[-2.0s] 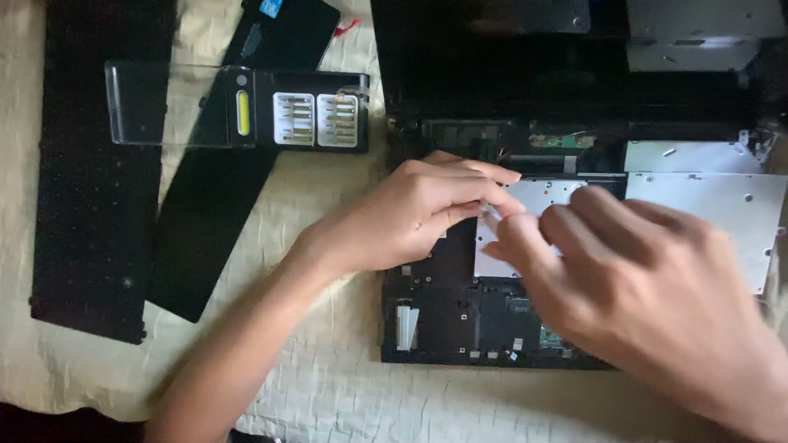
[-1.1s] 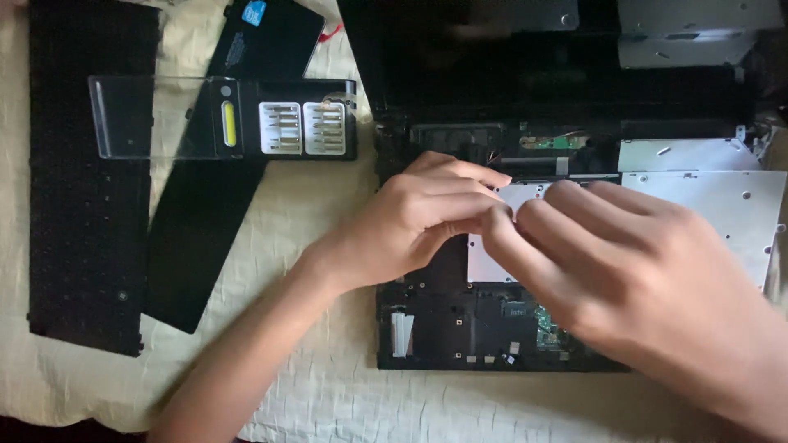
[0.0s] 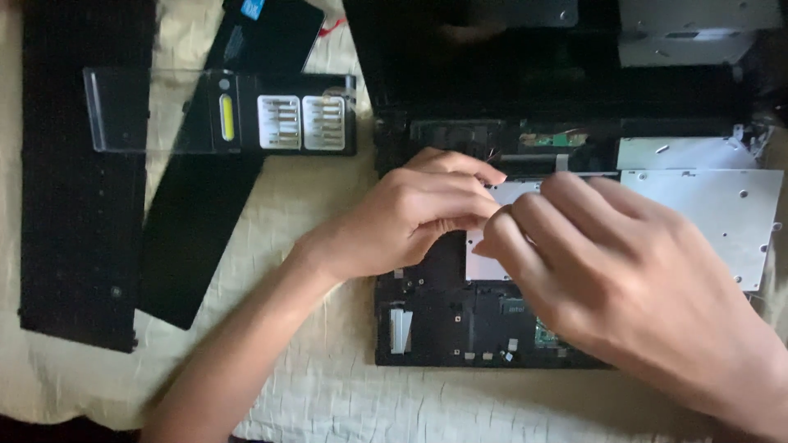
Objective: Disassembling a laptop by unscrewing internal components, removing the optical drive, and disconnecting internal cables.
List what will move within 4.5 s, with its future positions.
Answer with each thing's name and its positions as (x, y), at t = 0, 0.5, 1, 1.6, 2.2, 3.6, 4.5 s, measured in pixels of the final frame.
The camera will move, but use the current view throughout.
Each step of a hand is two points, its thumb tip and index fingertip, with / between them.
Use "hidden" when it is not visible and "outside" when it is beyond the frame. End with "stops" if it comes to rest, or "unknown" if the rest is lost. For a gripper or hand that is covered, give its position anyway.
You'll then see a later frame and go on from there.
white precision screwdriver: hidden (481, 219) (483, 221) (485, 224) (488, 193) hidden hidden
left hand: (483, 230)/(503, 217) (474, 224)/(499, 212) (485, 231)/(497, 226) (483, 233)/(502, 221) (475, 232)/(491, 212) (452, 221)/(435, 226) (443, 222)/(475, 207)
right hand: (513, 235)/(523, 220) (488, 215)/(545, 223) (546, 245)/(524, 229) (490, 214)/(540, 246) (525, 220)/(510, 205) (510, 214)/(525, 209) (502, 227)/(503, 223)

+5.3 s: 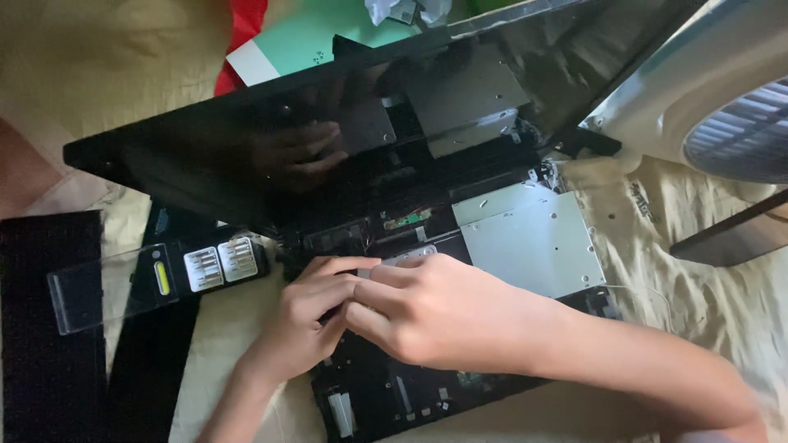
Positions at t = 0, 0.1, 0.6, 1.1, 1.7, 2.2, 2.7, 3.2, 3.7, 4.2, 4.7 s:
white precision screwdriver: hidden hidden hidden hidden hidden (367, 312) (371, 324) (360, 336) outside outside outside
left hand: (365, 310)/(377, 292) (362, 311)/(378, 293) (355, 315)/(373, 296) (353, 310)/(374, 293) (349, 322)/(374, 292) (364, 326)/(385, 299) (370, 325)/(382, 299) (372, 329)/(384, 306) (375, 317)/(382, 308) stops
right hand: (378, 323)/(377, 313) (374, 321)/(373, 315) (363, 310)/(362, 303) (366, 304)/(360, 298) (340, 316)/(360, 292) (390, 345)/(336, 287) (379, 390)/(311, 318) (364, 350)/(316, 311) outside (507, 442)/(511, 439) outside/(538, 415)

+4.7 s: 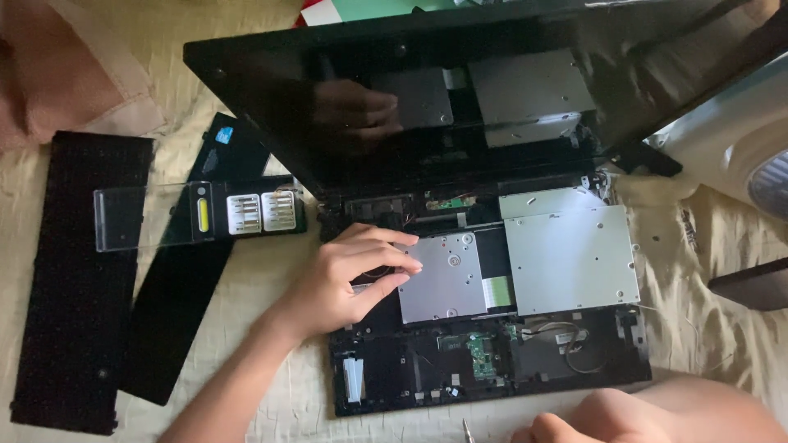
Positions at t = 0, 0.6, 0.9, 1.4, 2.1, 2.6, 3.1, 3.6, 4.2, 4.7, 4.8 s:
white precision screwdriver: (468, 433) (476, 424) (478, 426) (497, 411) (509, 418) (497, 416) (461, 426) (507, 194) hidden hidden hidden
right hand: outside/(554, 414) (565, 411)/(552, 401) (588, 420)/(588, 406) (567, 401)/(552, 398) (635, 409)/(634, 403) (638, 396)/(615, 381) (587, 434)/(567, 435) (491, 220)/(492, 199) (490, 240)/(495, 231) (477, 232)/(485, 224) (474, 232)/(487, 222)

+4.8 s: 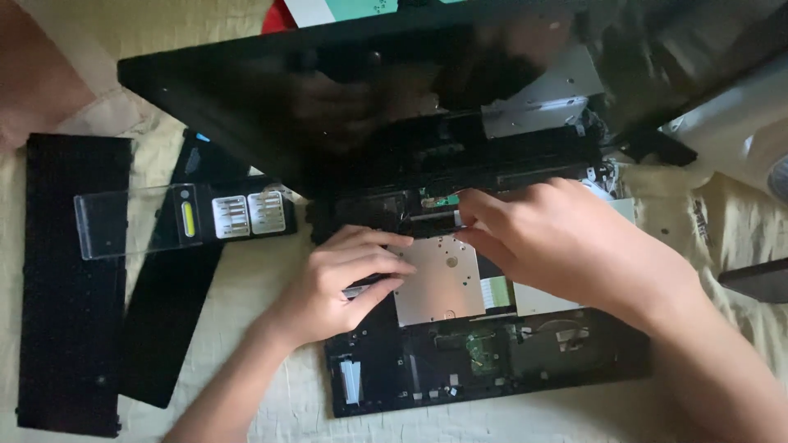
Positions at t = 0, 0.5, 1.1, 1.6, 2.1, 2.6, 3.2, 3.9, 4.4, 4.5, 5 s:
small metal bracket: (278, 187) (278, 187) (278, 187) (278, 187) (278, 187) (278, 187) (278, 187) (265, 201) (275, 185) (278, 181) (291, 159)
left hand: (398, 287)/(407, 274) (398, 287)/(406, 275) (400, 285)/(407, 276) (400, 286)/(409, 274) (401, 288)/(410, 278) (413, 293)/(422, 284) (466, 324)/(444, 275) (251, 238)/(238, 208) (211, 171)/(213, 168) (194, 158)/(189, 150) (199, 180)/(110, 118)
right hand: (469, 229)/(483, 218) (470, 234)/(486, 223) (475, 228)/(486, 220) (474, 233)/(491, 226) (469, 234)/(478, 220) (497, 260)/(450, 213) (569, 201)/(569, 199) (562, 210)/(558, 208) (559, 213)/(555, 205) (557, 214)/(552, 205) (560, 217)/(559, 207)

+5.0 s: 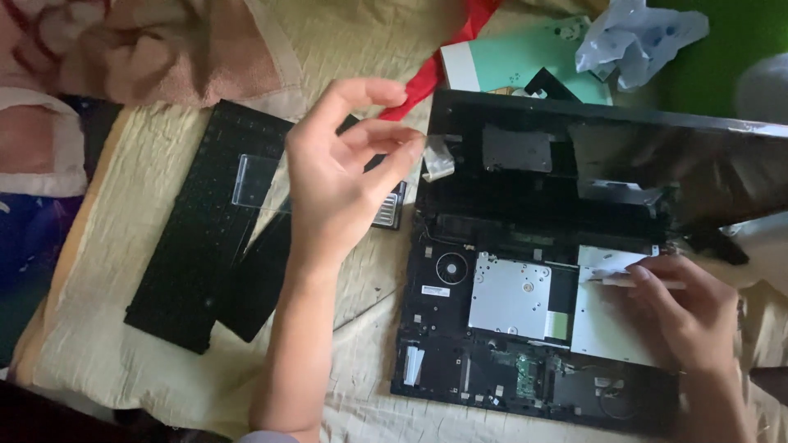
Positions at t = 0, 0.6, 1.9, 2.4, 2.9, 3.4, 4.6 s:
white precision screwdriver: (635, 282) (634, 283) (663, 299) (712, 300) outside (777, 308) (711, 316)
silver optical drive with extended tray: (574, 304) (574, 304) (579, 313) (592, 315) (626, 335) (612, 349) (202, 130)
small metal bracket: (438, 160) (461, 236) stops
left hand: (422, 154)/(403, 100) (428, 164)/(425, 112) (545, 360)/(593, 271) (542, 345)/(605, 279) (558, 377)/(623, 289) (505, 407)/(556, 286) (172, 172)/(157, 143)
right hand: (638, 275)/(638, 267) (640, 276)/(640, 266) (672, 289)/(668, 286) (724, 287)/(721, 283) outside (781, 300)/(785, 295) (724, 299)/(717, 301)

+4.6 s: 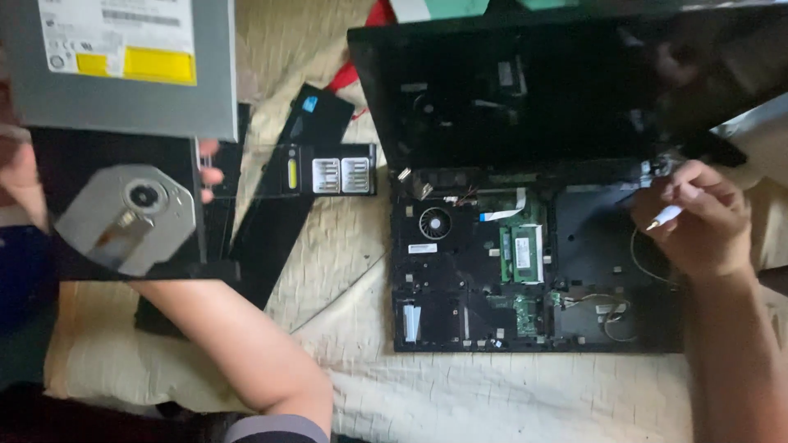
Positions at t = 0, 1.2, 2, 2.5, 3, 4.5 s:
white precision screwdriver: (670, 213) (641, 216) (646, 225) (644, 225) (643, 227) (620, 232)
silver optical drive with extended tray: (129, 123) (248, 136) (259, 129) (255, 131) (253, 131) (255, 152)
left hand: (113, 174)/(84, 147) (199, 127)/(206, 124) (314, 169)/(276, 81) (317, 172)/(270, 80) (319, 174)/(265, 78) (479, 393)/(471, 392)
right hand: (682, 193)/(674, 197) (651, 196)/(648, 199) (655, 205)/(652, 207) (653, 205)/(650, 207) (651, 209)/(647, 209) (622, 216)/(620, 207)

